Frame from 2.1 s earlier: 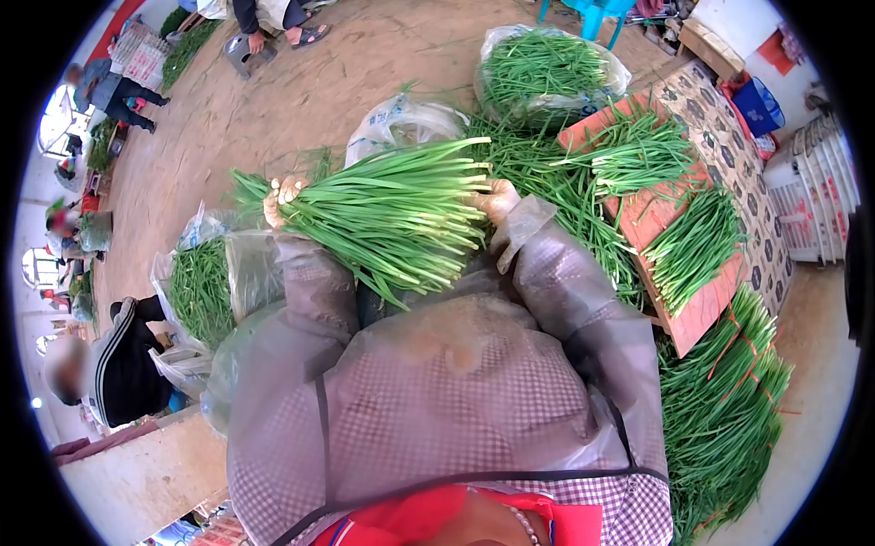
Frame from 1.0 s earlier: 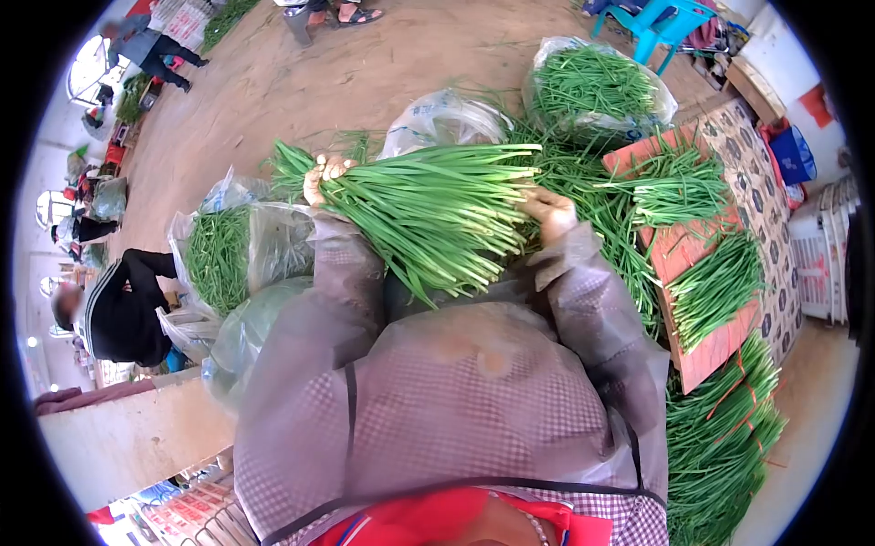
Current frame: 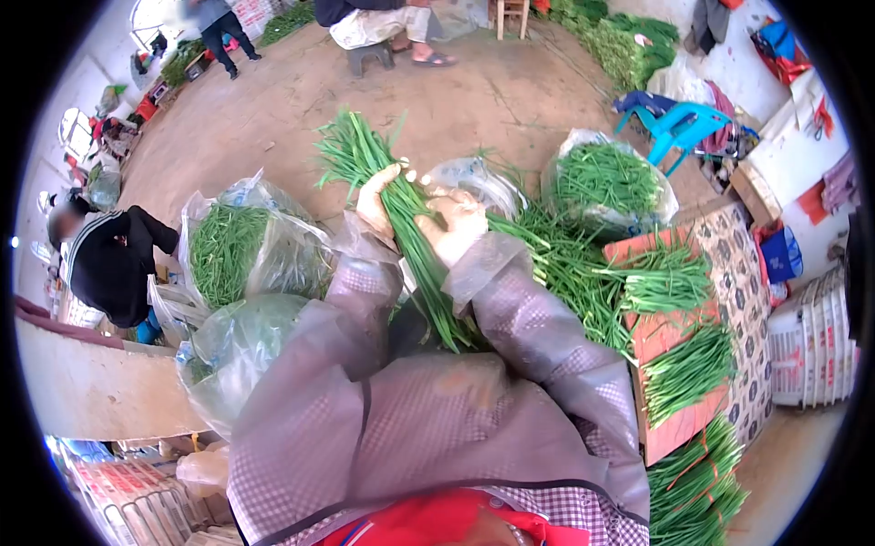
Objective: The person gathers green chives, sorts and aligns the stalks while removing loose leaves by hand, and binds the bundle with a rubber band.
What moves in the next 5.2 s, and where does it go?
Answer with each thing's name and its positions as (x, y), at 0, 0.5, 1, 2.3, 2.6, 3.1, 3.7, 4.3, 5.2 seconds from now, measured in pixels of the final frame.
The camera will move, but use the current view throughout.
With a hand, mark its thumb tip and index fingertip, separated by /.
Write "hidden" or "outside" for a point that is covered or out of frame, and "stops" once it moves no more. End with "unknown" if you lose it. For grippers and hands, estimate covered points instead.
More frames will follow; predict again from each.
bunch of green chives: (410, 229) (403, 225) (404, 226) (427, 242) (423, 235) (421, 236) (428, 242) stops
left hand: (392, 169)/(403, 167) (380, 173)/(403, 154) (391, 178)/(397, 161) (353, 185)/(356, 179) (372, 170)/(377, 162) (383, 168)/(388, 156) (369, 180)/(371, 172) (388, 168)/(393, 157) (360, 196)/(364, 198)
right hand: (418, 224)/(433, 196) (430, 203)/(429, 184) (430, 200)/(433, 180) (550, 276)/(547, 267) (450, 247)/(460, 212) (450, 212)/(446, 208) (708, 297)/(701, 308) (457, 238)/(456, 232) (716, 337)/(707, 327)

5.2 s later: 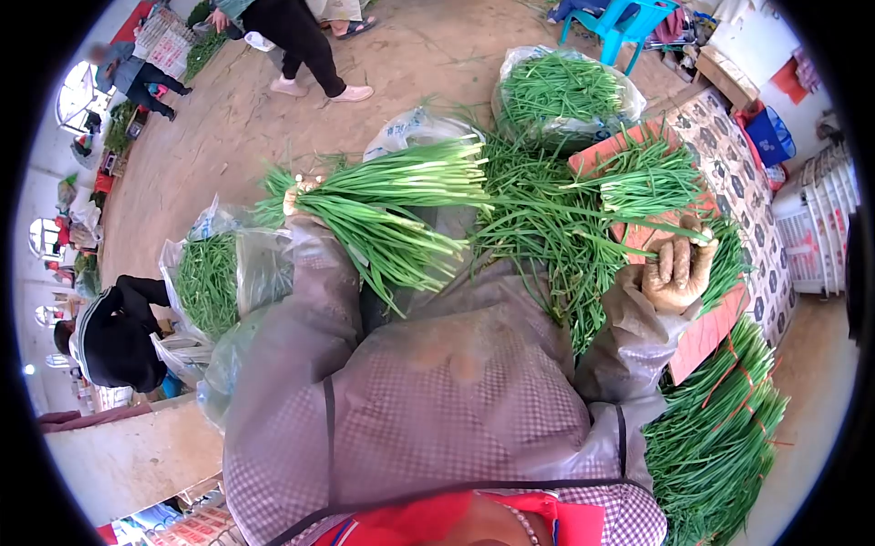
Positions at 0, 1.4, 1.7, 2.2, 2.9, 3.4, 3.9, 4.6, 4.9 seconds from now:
bunch of green chives: (376, 205) (385, 211) (382, 211) (383, 209) (376, 205) (378, 207) (357, 162) (389, 95) (423, 79)
left hand: (293, 189)/(295, 191) (305, 192)/(309, 188) (307, 191)/(311, 187) (307, 190)/(311, 186) (304, 192)/(308, 190) (300, 189)/(305, 182) (268, 144)/(270, 146) (286, 55)/(293, 56) (314, 25)/(318, 26)
right hand: (712, 238)/(697, 229) (486, 207)/(478, 214) (551, 218)/(551, 232) (477, 181)/(474, 185) (505, 205)/(507, 212) (484, 184)/(476, 189) (558, 235)/(557, 230) (380, 239)/(380, 206) (397, 180)/(394, 174)

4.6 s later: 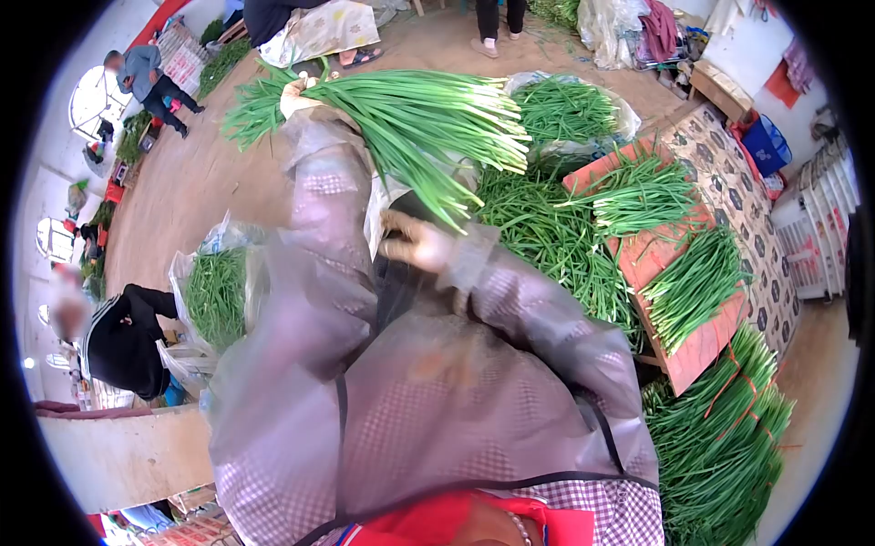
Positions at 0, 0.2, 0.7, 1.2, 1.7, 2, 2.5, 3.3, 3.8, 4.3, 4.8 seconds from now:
bunch of green chives: (392, 120) (422, 105) (454, 93) (455, 108) (451, 95) (474, 88) (438, 199) (456, 282) (467, 291) (464, 292) (457, 279)
left hand: (300, 80)/(306, 81) (326, 53)/(329, 54) (347, 20)/(360, 12) (353, 5)/outside (347, 7)/outside (346, 9)/outside (318, 151)/(321, 146) (297, 263)/(287, 252) (463, 283)/(485, 288) (459, 279)/(481, 286) (445, 265)/(468, 271)
right hand: (383, 250)/(384, 221) (400, 197)/(397, 192) (472, 205)/(469, 200) (497, 160)/(500, 147) (548, 236)/(566, 217) (427, 247)/(436, 218) (509, 297)/(510, 272) (513, 235)/(484, 225) (538, 225)/(500, 211) (511, 238)/(496, 239) (660, 117)/(655, 106)

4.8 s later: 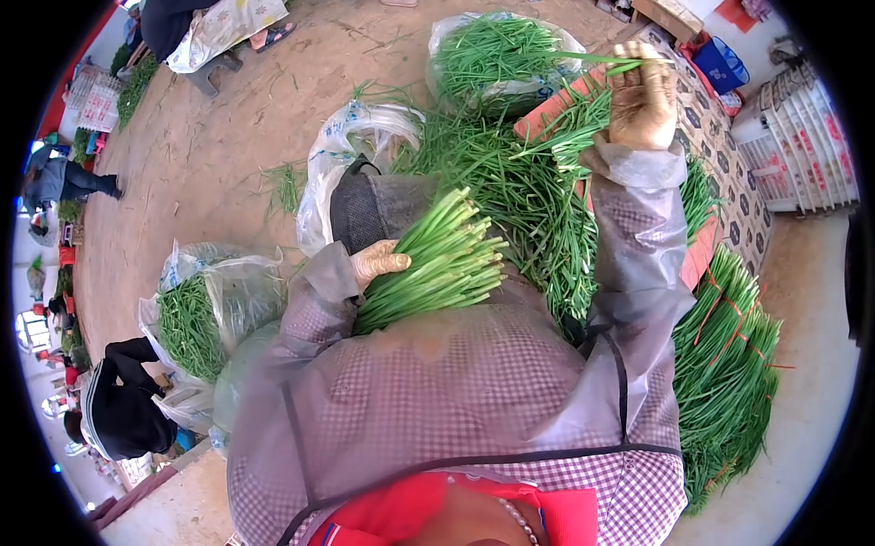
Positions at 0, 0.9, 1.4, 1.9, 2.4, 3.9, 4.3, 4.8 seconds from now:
bunch of green chives: (424, 270) (419, 265) (423, 267) (423, 260) (420, 259) (415, 260) (418, 256) (392, 240)
left hand: (408, 261)/(433, 256) (397, 266)/(428, 247) (409, 282)/(434, 249) (405, 275)/(430, 246) (408, 274)/(432, 236) (403, 248)/(428, 229) (401, 240)/(428, 224) (371, 218)/(422, 228)
right hand: (632, 66)/(624, 53) (483, 223)/(476, 216) (474, 252)/(476, 241) (657, 82)/(657, 81) (462, 211)/(459, 206) (544, 146)/(530, 115) (456, 286)/(433, 241) (394, 225)/(386, 177)

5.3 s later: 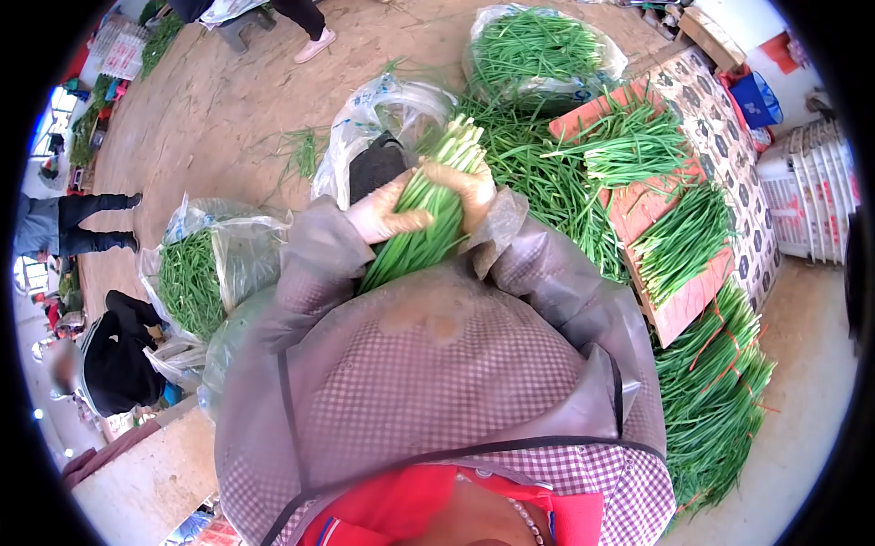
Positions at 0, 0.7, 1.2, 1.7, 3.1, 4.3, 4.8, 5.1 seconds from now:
bunch of green chives: (424, 221) (449, 186) (492, 106) (477, 177) (780, 209) (740, 233) (730, 259) (728, 256)
left hand: (426, 216)/(437, 167) (463, 218)/(465, 153) (406, 225)/(412, 213) (386, 117)/(488, 135) (744, 258)/(781, 182) (763, 233)/(763, 181) (651, 220)/(640, 223) (680, 244)/(687, 225)
right hand: (430, 170)/(447, 126) (459, 125)/(468, 98) (600, 46)/(611, 32) (499, 140)/(478, 90) (742, 206)/(764, 183) (782, 224)/(776, 205) (777, 253)/(770, 226) (777, 257)/(773, 231)

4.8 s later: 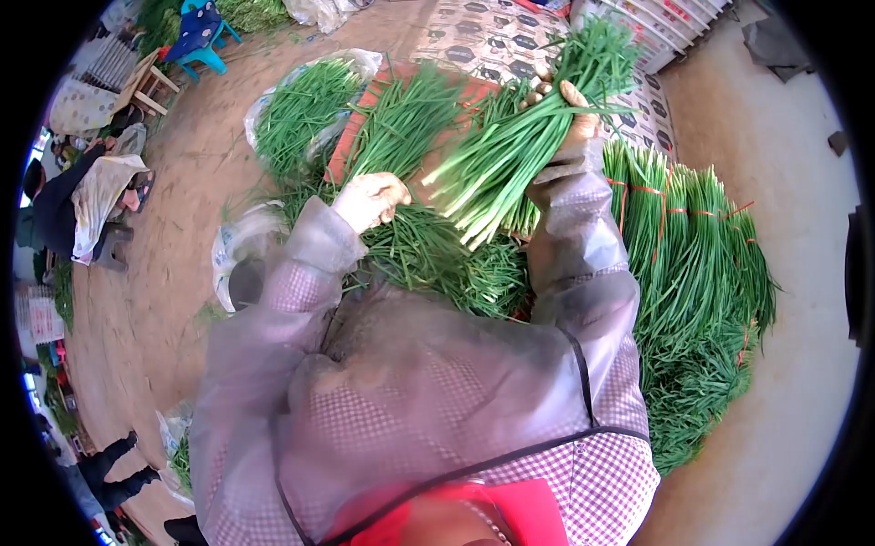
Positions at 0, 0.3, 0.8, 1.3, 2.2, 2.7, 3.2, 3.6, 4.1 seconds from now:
bunch of green chives: (526, 143) (517, 145) (512, 145) (514, 155) (560, 162) (523, 175) (524, 186) (515, 194) (524, 160)
left hand: (409, 194)/(407, 204) (425, 197)/(413, 177) (432, 196)/(421, 171) (418, 193)/(427, 173) (293, 270)/(301, 239) (432, 190)/(442, 182) (443, 186)/(455, 188) (444, 177)/(456, 174) (446, 149)/(468, 170)
right hand: (569, 86)/(541, 72) (569, 90)/(545, 73) (562, 96)/(535, 74) (562, 107)/(543, 92) (619, 128)/(598, 100) (573, 126)/(541, 94) (578, 134)/(542, 101) (574, 138)/(536, 105) (561, 103)/(533, 93)

